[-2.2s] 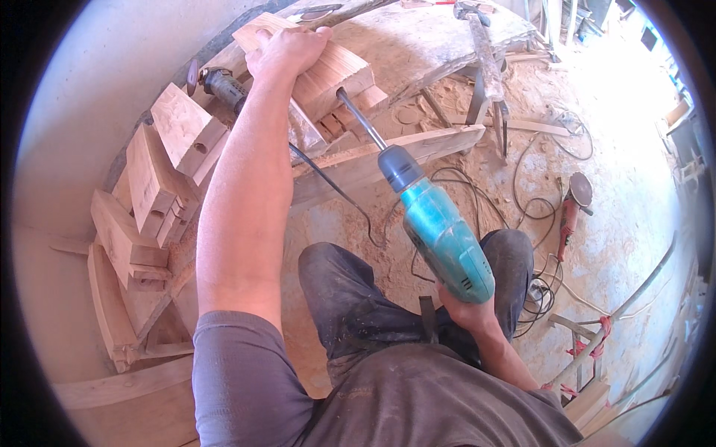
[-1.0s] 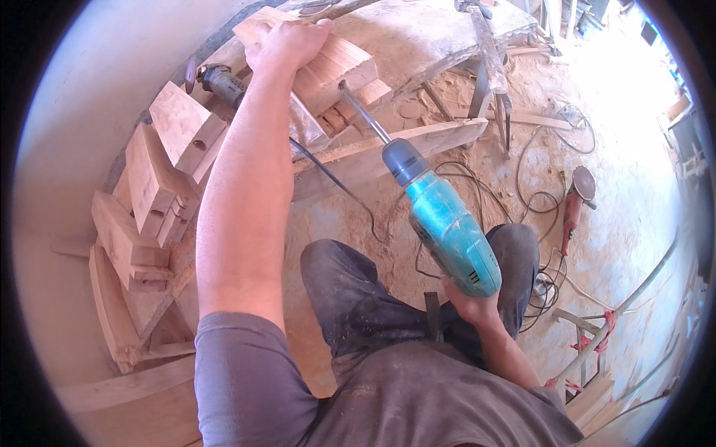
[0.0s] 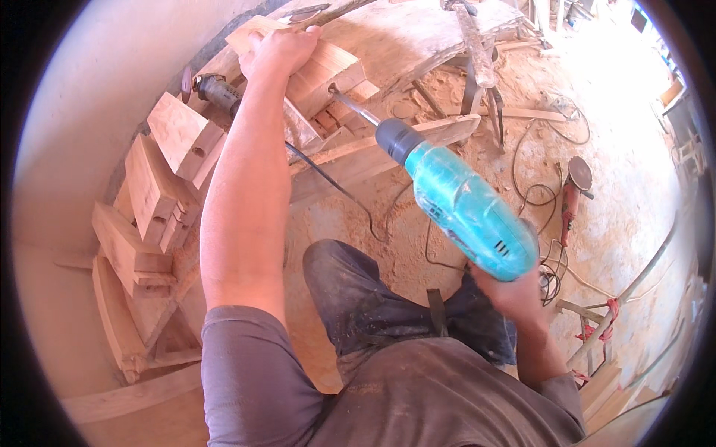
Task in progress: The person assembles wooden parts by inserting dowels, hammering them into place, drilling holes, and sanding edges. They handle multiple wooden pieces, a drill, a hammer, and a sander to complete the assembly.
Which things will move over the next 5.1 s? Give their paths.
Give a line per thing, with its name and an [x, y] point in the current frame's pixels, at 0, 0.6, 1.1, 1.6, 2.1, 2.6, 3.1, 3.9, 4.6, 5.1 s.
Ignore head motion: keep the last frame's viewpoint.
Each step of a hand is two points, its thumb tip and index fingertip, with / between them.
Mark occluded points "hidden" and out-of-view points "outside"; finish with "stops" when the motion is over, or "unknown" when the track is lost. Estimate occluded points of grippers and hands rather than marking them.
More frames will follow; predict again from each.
teal electric drill: [459, 201] [447, 214] [441, 217] [459, 205] [456, 206] [466, 206] [466, 198] [431, 217] [431, 229] [435, 225]
right hand: [475, 267]/[484, 234] [462, 277]/[469, 241] [450, 281]/[457, 255] [486, 280]/[500, 219] [486, 279]/[498, 218] [492, 278]/[507, 216] [499, 267]/[516, 204] [445, 275]/[450, 243] [438, 280]/[455, 236] [437, 282]/[466, 235]

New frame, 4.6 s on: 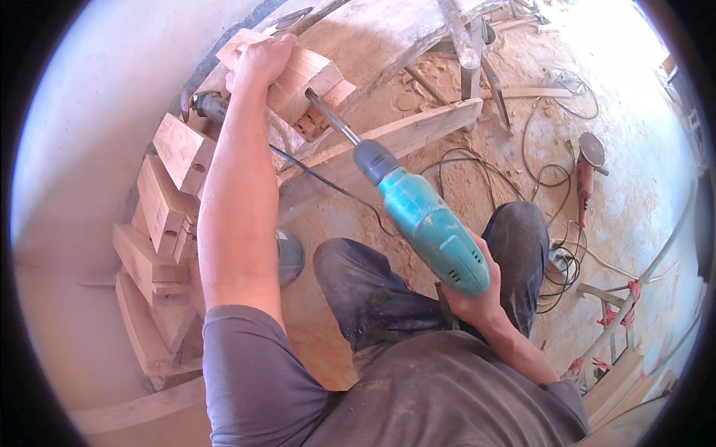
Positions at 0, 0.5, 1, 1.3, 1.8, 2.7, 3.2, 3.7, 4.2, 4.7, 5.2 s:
teal electric drill: [427, 221] [430, 217] [425, 212] [428, 208] [440, 207] [440, 208] [434, 210] [446, 197] [453, 206] [441, 199] [444, 205]
right hand: [439, 273]/[453, 226] [438, 275]/[464, 224] [444, 269]/[454, 222] [444, 262]/[454, 231] [459, 271]/[477, 219] [461, 273]/[481, 217] [449, 268]/[459, 219] [477, 253]/[491, 192] [467, 263]/[471, 228] [448, 266]/[452, 239] [456, 275]/[472, 228]

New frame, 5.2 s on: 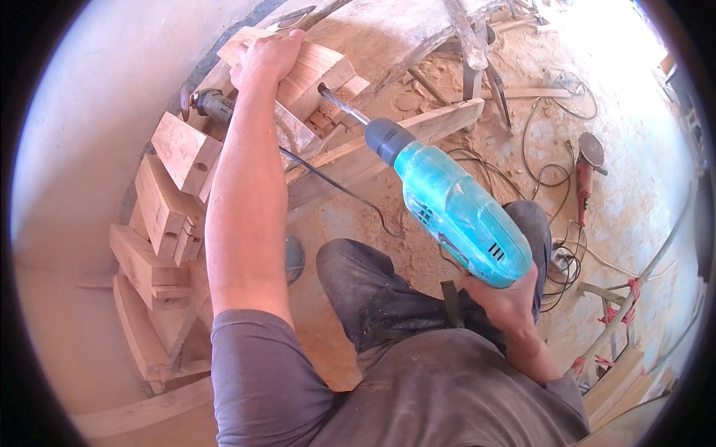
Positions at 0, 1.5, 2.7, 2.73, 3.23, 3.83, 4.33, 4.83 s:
teal electric drill: [454, 205] [450, 203] outside outside outside outside stops
wide wooden plank with drilled end: [299, 73] [298, 72] [291, 84] [291, 79] [277, 62] [275, 69] stops
left hand: [298, 37]/[283, 36] [299, 36]/[283, 35] [295, 47]/[270, 52] [296, 49]/[270, 52] [301, 58]/[274, 63] [298, 72]/[270, 67] [297, 81]/[270, 70] [303, 78]/[277, 66]
right hand: [466, 275]/[481, 227] [472, 261]/[483, 207] [424, 10]/[404, 6] [415, 5]/[396, 3] [343, 0]/[336, 4] outside outside outside/[390, 1]

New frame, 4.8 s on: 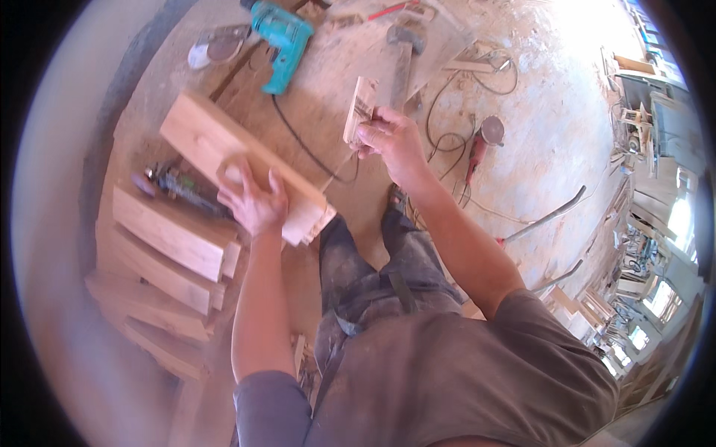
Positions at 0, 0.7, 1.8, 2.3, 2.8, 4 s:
wide wooden plank with drilled end: [244, 165] [247, 166] [246, 164] [244, 166] [302, 211] [249, 169]
small flat wood piece: [359, 110] [359, 201] hidden [377, 73] stops
small flat wood piece: [347, 20] [347, 20] [340, 23] [353, 69] [323, 125] [178, 279]
left hand: [272, 172]/[242, 156] [294, 240]/[266, 223] [255, 165]/[230, 155] [255, 169]/[227, 158] [271, 156]/[248, 147] [191, 275]/[196, 265]
right hand: [359, 128]/[356, 121] [358, 208]/[359, 209] [334, 37]/[338, 21] [339, 93]/[354, 79] [321, 146]/[331, 120] [196, 197]/[205, 195]

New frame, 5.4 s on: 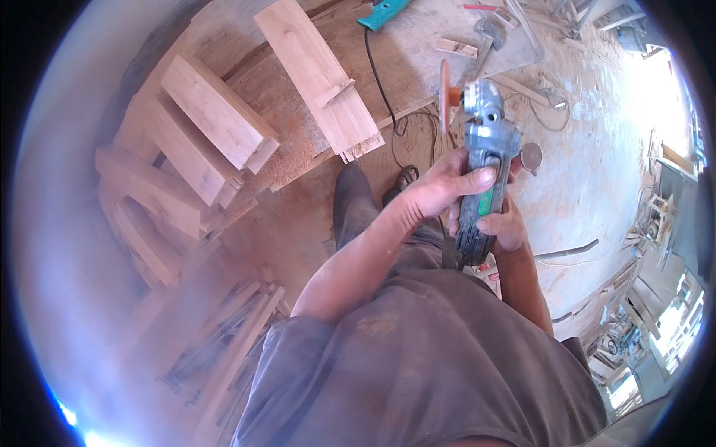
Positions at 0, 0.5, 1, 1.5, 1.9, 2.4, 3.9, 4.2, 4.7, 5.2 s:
grey angle grinder with orange sanding disc: [484, 162] [465, 173] [458, 173] [460, 158] [422, 135] [388, 124] [381, 125] [380, 124] [380, 125] [395, 115]
left hand: [494, 174]/[503, 172] [464, 148]/[474, 171] [456, 151]/[468, 178] [425, 161]/[428, 153] [341, 109]/[325, 89] [343, 109]/[333, 97] stops
right hand: [484, 225]/[460, 187] [460, 211]/[448, 191] [452, 215]/[441, 199] [443, 213]/[448, 187] [414, 176]/[424, 161] [385, 166]/[396, 153] [376, 165]/[389, 146] [377, 165]/[389, 146] [376, 165]/[392, 146] [385, 154]/[403, 137]

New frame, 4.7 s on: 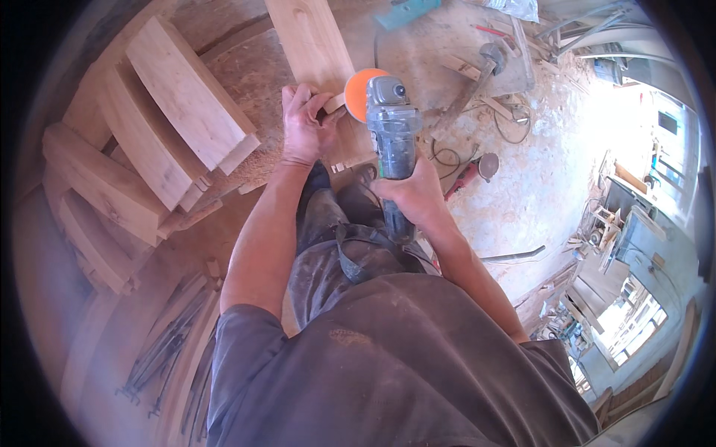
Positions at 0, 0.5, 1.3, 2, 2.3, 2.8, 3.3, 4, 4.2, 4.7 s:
grey angle grinder with orange sanding disc: [393, 143] [409, 135] [394, 136] [431, 160] [428, 156] [417, 141] [393, 138] [393, 141] [393, 141] [403, 134]
small flat wood piece: [335, 103] [344, 99] [336, 102] [337, 91] [344, 87] [341, 89] [329, 94] stops
left hand: [340, 112]/[333, 96] [343, 113]/[334, 97] [340, 113]/[336, 97] [332, 105]/[327, 88] [332, 99]/[325, 88] [328, 104]/[325, 84] [325, 104]/[325, 74] [323, 107]/[315, 68] stops
right hand: [377, 183]/[391, 161] [388, 172]/[402, 153] [378, 176]/[389, 160] [412, 185]/[420, 172] [410, 185]/[417, 170] [398, 178]/[407, 159] [378, 181]/[388, 156] [378, 183]/[386, 158] [379, 183]/[387, 158] [387, 173]/[393, 151]

